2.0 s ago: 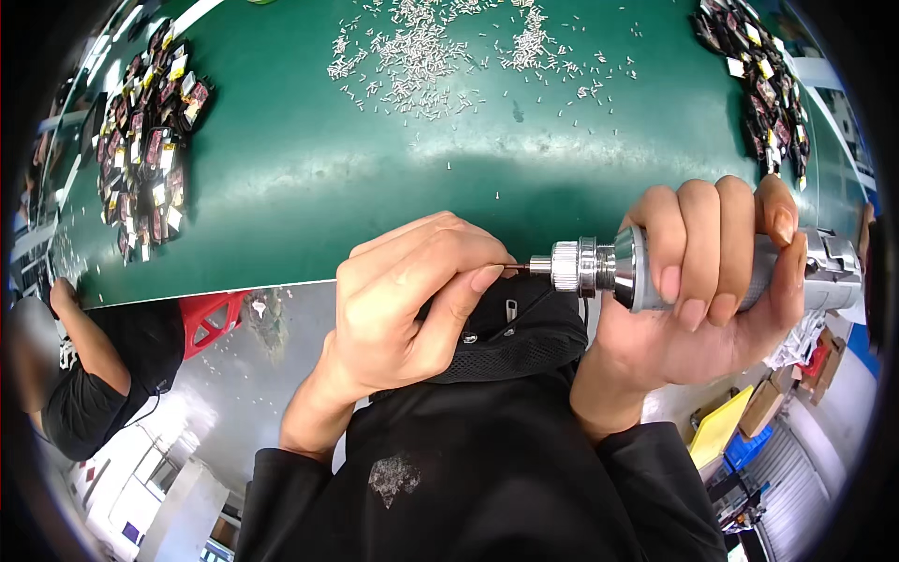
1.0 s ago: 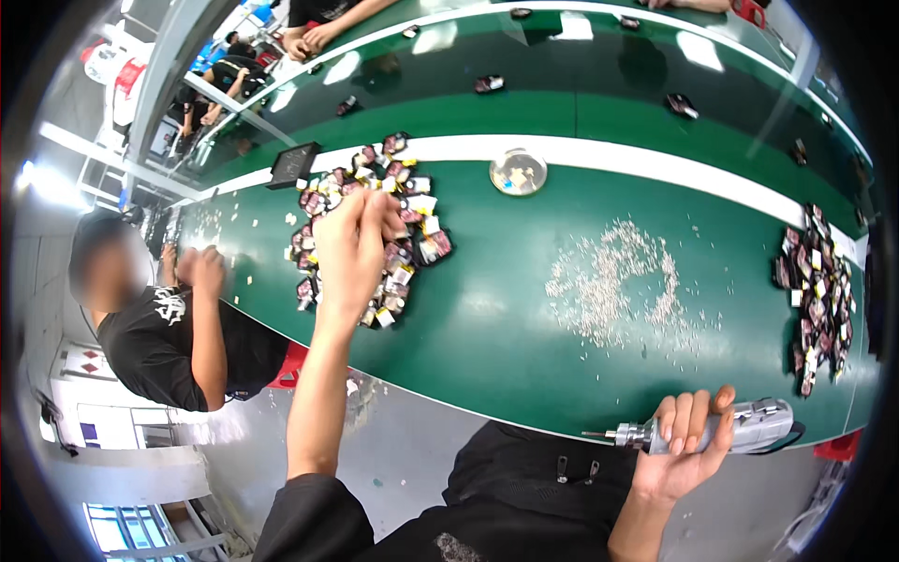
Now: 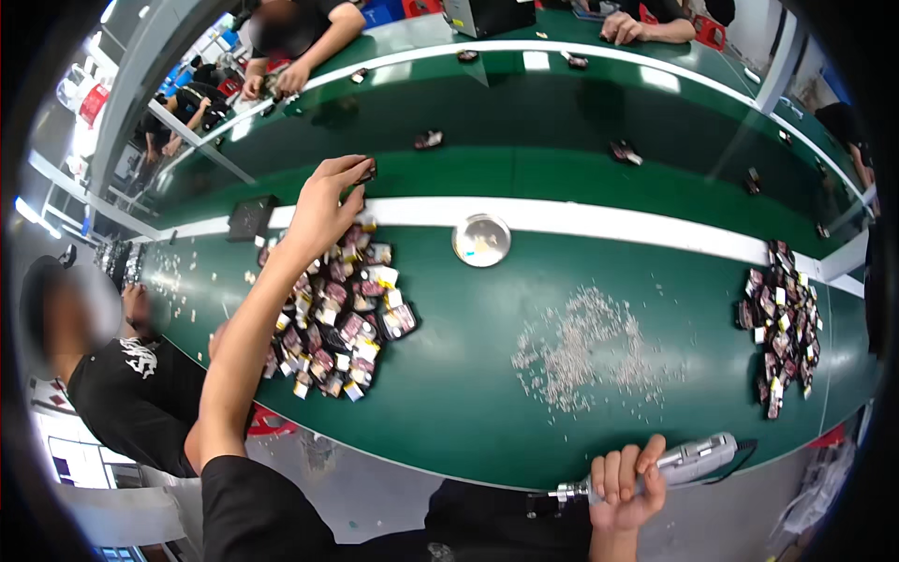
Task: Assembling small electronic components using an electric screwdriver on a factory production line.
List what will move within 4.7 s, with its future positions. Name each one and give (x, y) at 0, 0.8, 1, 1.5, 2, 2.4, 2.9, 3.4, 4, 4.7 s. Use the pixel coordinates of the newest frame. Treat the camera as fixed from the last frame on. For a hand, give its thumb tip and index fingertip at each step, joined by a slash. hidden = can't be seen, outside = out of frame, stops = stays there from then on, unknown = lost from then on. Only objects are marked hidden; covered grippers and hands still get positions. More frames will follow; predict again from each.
gray electric screwdriver: (646, 472) (600, 510) (595, 505) (632, 481) (613, 476) (609, 480) (618, 473) (683, 469) (685, 461) (681, 472)
small black and red electronic module: (365, 173) (533, 472) (542, 473) (538, 471) (539, 468) (544, 471) (541, 467) hidden hidden hidden
left hand: (355, 188)/(365, 161) (512, 457)/(530, 448) (519, 476)/(535, 457) (508, 483)/(530, 459) (513, 482)/(532, 458) (518, 483)/(535, 461) (520, 486)/(537, 460) (331, 324)/(329, 292) (521, 301)/(524, 294) (530, 444)/(531, 448)
right hand: (658, 469)/(647, 474) (580, 503)/(581, 499) (570, 491)/(570, 488) (698, 467)/(655, 470) (669, 464)/(632, 469) (657, 471)/(622, 479) (605, 479)/(609, 463) (706, 454)/(694, 455) (689, 449)/(679, 453) (705, 449)/(694, 455)

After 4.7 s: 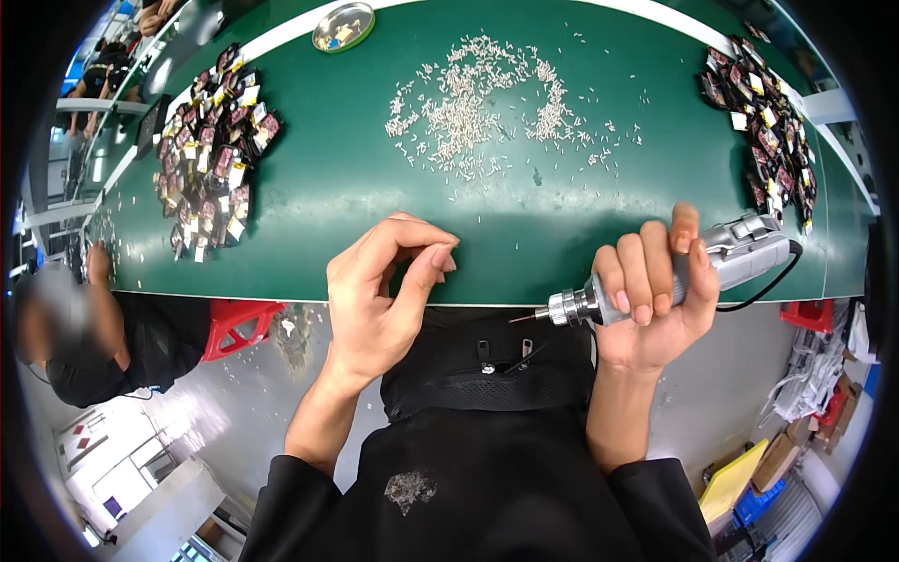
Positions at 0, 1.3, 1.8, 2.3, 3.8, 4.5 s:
gray electric screwdriver: (671, 278) (672, 262) (615, 260) (626, 259) (594, 300) (539, 266)
small black and red electronic module: outside outside outside (219, 15) (492, 294) (511, 301)
tiny silver screw: (454, 246) (499, 267) (449, 302) (455, 302) hidden hidden
left hand: (433, 241)/(437, 249) (391, 207)/(412, 191) (187, 60)/(176, 71) (231, 47)/(231, 26) (430, 315)/(449, 268) (437, 317)/(451, 269)
right hand: (702, 242)/(687, 247) (754, 226)/(732, 223) (627, 237)/(616, 245) (631, 237)/(621, 248) (666, 270)/(628, 269) (607, 214)/(562, 238)

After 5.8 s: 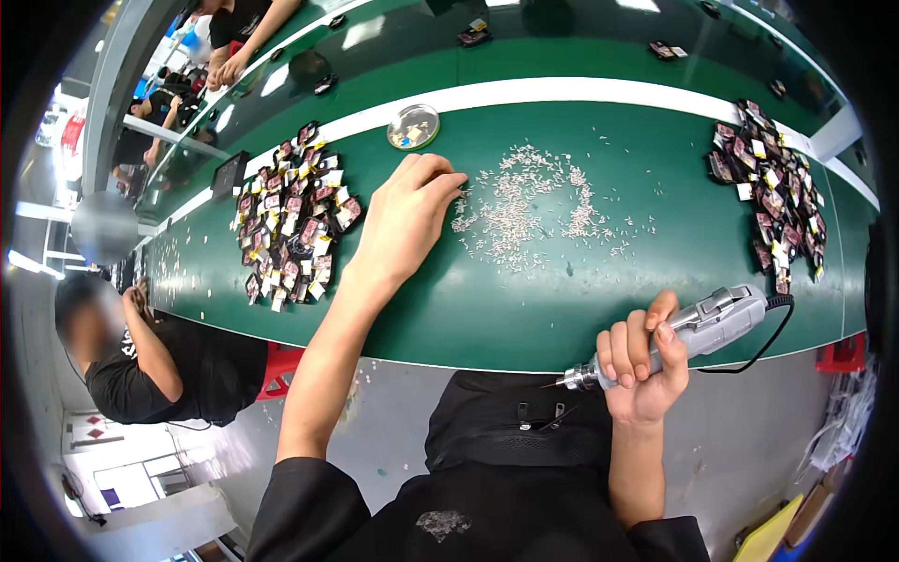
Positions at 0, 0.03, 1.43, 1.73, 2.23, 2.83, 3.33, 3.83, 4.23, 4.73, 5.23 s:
gray electric screwdriver: (669, 339) (671, 338) (666, 361) (666, 355) (668, 351) (678, 338) (678, 344) (673, 353) (679, 351) (679, 344) (677, 335)
tiny silver screw: hidden hidden (537, 363) (541, 361) (550, 356) (559, 351) (554, 352) (557, 357) (570, 358) (554, 350) (546, 364)
left hand: (452, 192)/(459, 171) (455, 192)/(464, 171) (533, 356)/(540, 367) (531, 347)/(540, 371) (543, 343)/(545, 368) (555, 347)/(562, 351) (539, 337)/(544, 368) (546, 341)/(559, 372) (563, 351)/(563, 363) (543, 332)/(571, 360) (265, 123)/(273, 147)
right hand: (669, 323)/(662, 324) (668, 323)/(661, 324) (743, 337)/(724, 327) (741, 329)/(721, 322) (738, 330)/(720, 315) (740, 307)/(724, 301) (747, 313)/(732, 308) (743, 328)/(725, 317) (745, 321)/(728, 315) (747, 312)/(730, 306) (704, 303)/(690, 305)

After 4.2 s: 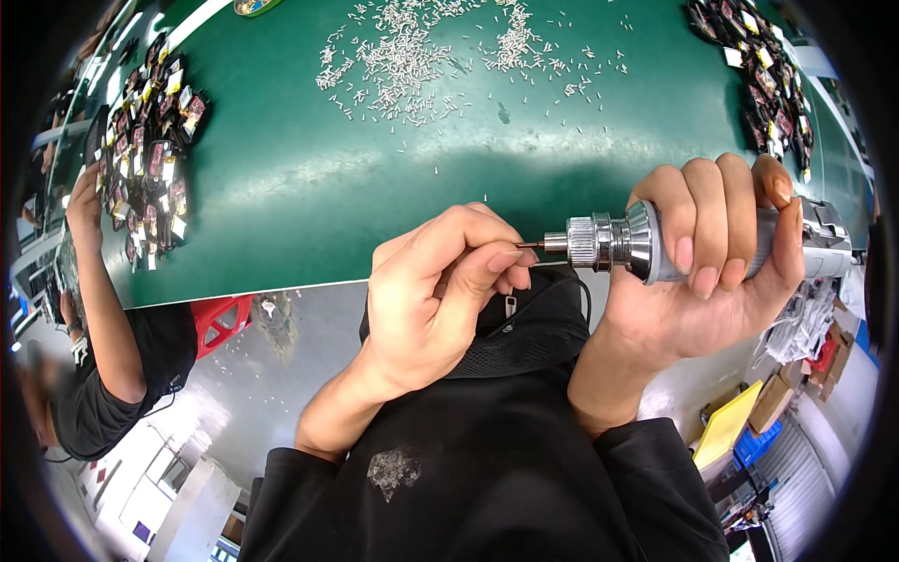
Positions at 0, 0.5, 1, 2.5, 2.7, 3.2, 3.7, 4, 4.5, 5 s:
gray electric screwdriver: (705, 242) (703, 228) (676, 210) (552, 292) (526, 295) (607, 296) (557, 178) (520, 185) (507, 146) (686, 212)
small black and red electronic module: hidden hidden (95, 63) (381, 216) (400, 224) (413, 241) (412, 239) (412, 241) (407, 244) hidden
tiny silver screw: (518, 246) (491, 236) (481, 254) (375, 364) hidden hidden hidden hidden hidden hidden
left hand: (508, 238)/(508, 252) (469, 209)/(520, 248) (104, 65)/(117, 85) (378, 222)/(383, 193) (392, 229)/(402, 201) (409, 291)/(413, 232) (409, 273)/(412, 228) (417, 273)/(416, 230) (408, 277)/(419, 225) (130, 156)/(117, 125)
right hand: (803, 215)/(788, 200) (805, 202)/(788, 187) (711, 170)/(692, 170) (562, 271)/(546, 271) (482, 279)/(479, 267) (693, 279)/(629, 286) (713, 67)/(588, 96) (652, 89)/(541, 152) (440, 188)/(480, 161) (698, 174)/(683, 188)

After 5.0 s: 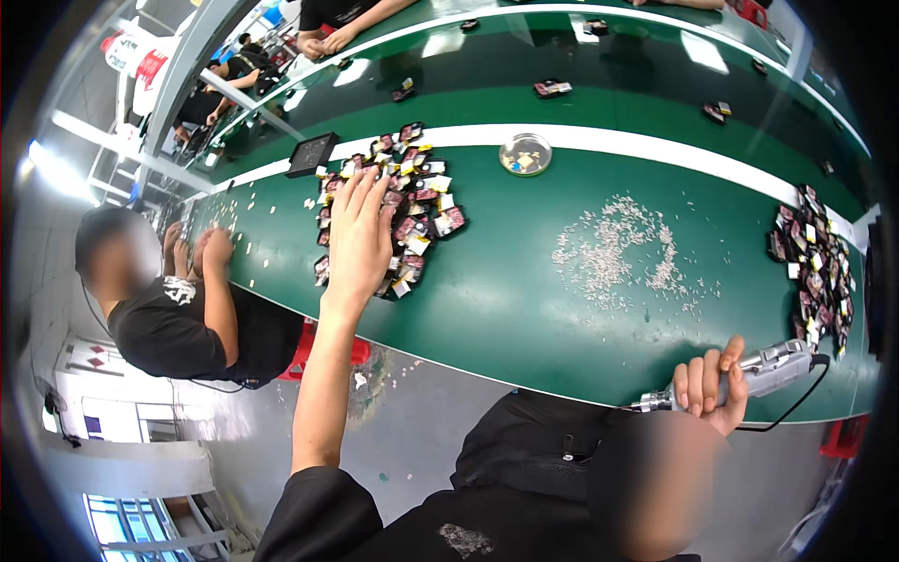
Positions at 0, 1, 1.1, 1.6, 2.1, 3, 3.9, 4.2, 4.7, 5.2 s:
gray electric screwdriver: (728, 382) (728, 371) (727, 374) (725, 381) (721, 402) (724, 403) (687, 365) (696, 350) (678, 361) (651, 412)
small black and red electronic module: (552, 87) (552, 87) (552, 87) (552, 87) (552, 87) (552, 87) (552, 87) (364, 65) (522, 336) (561, 356)
tiny silver screw: hidden hidden hidden (567, 228) (605, 397) (625, 398) (565, 381) (560, 393) (550, 412) (539, 432)
left hand: (384, 208)/(385, 177) (559, 225)/(568, 216) (561, 222)/(569, 214) (555, 231)/(562, 226) (596, 384)/(601, 387) (615, 400)/(617, 390) (355, 112)/(334, 112) (351, 111)/(339, 109) (496, 291)/(528, 264) (543, 351)/(564, 335)
right hand: (738, 359)/(729, 368) (734, 361)/(723, 368) (734, 361)/(724, 367) (734, 363)/(724, 369) (779, 375)/(765, 374) (777, 381)/(763, 377) (697, 353)/(684, 362) (696, 349)/(683, 359) (692, 349)/(683, 355) (657, 406)/(654, 406)

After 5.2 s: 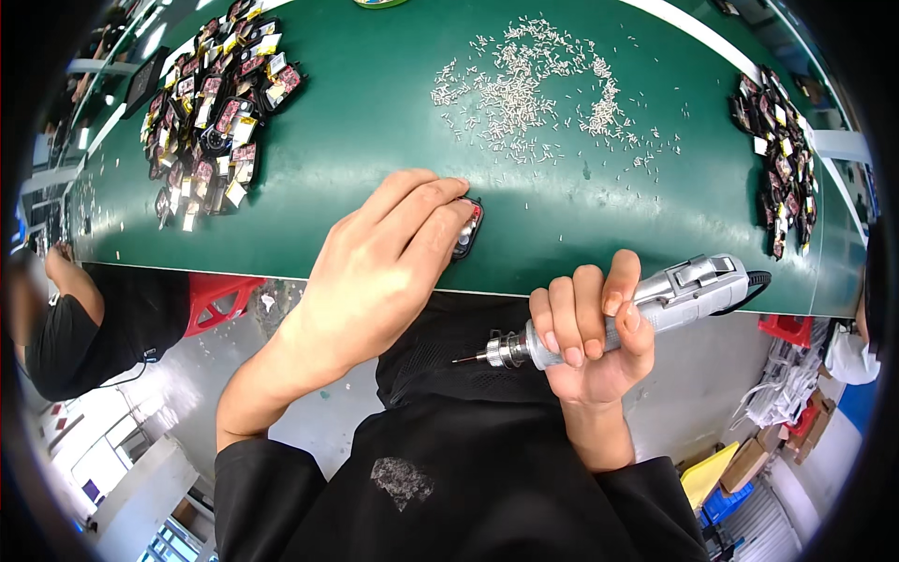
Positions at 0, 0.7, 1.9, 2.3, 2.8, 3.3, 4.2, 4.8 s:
gray electric screwdriver: (618, 316) (611, 313) (629, 216) (742, 289) (687, 277) (695, 281) (713, 319) (712, 282)
small black and red electronic module: (466, 228) (507, 272) (543, 276) (480, 227) hidden hidden hidden hidden
tiny silver screw: hidden hidden hidden hidden hidden hidden (532, 305) (537, 272)
left hand: (437, 234)/(464, 207) (473, 280)/(497, 240) (464, 289)/(494, 242) (390, 253)/(424, 198) (352, 90)/(367, 53) (418, 72)/(426, 60) (526, 304)/(534, 307) (471, 230)/(478, 201)
right hand: (626, 309)/(620, 307) (586, 300)/(583, 295) (669, 181)/(631, 211) (744, 313)/(727, 277) (699, 259)/(687, 260) (698, 265)/(689, 267) (799, 308)/(786, 301) (788, 269)/(772, 261)

